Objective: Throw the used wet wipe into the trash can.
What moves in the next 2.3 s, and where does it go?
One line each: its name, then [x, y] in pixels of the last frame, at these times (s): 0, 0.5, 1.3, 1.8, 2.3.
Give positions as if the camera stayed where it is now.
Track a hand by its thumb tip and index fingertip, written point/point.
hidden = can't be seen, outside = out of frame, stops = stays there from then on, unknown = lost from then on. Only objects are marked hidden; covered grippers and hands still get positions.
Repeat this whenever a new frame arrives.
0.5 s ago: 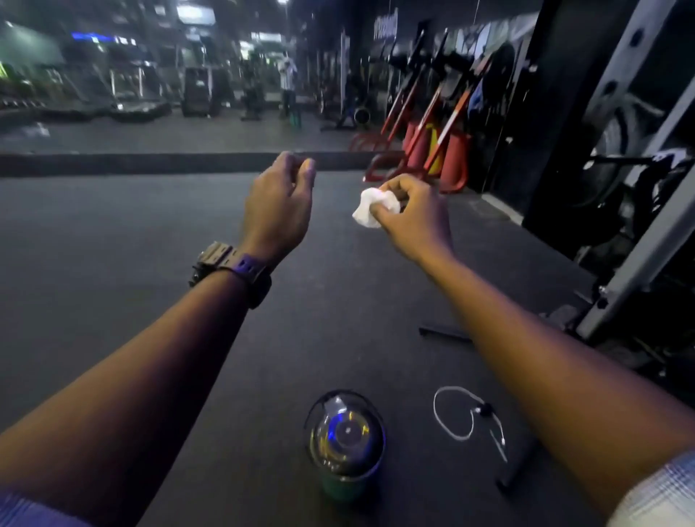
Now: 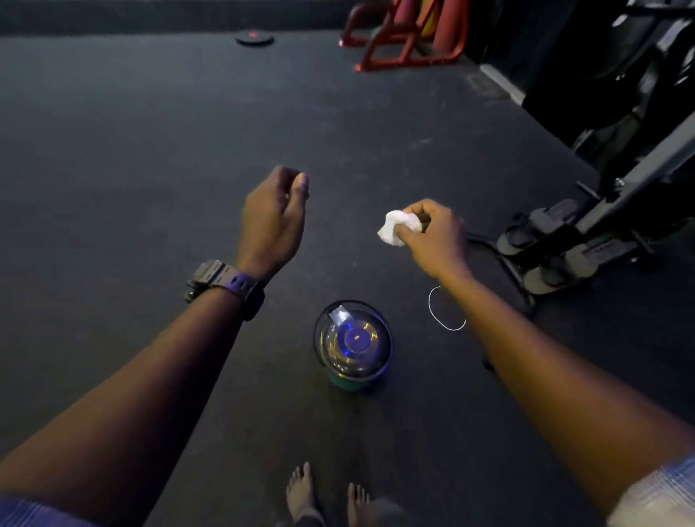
crumpled white wet wipe: [399, 227] [384, 197] [407, 222] [418, 299] [412, 328]
left hand: [300, 174]/[303, 187] [323, 144]/[323, 161] [375, 185]/[370, 197] [362, 255]/[360, 265] [374, 275]/[371, 285]
right hand: [398, 230]/[404, 223] [385, 197]/[390, 191] [410, 222]/[412, 218] [419, 300]/[420, 297] [414, 328]/[415, 328]

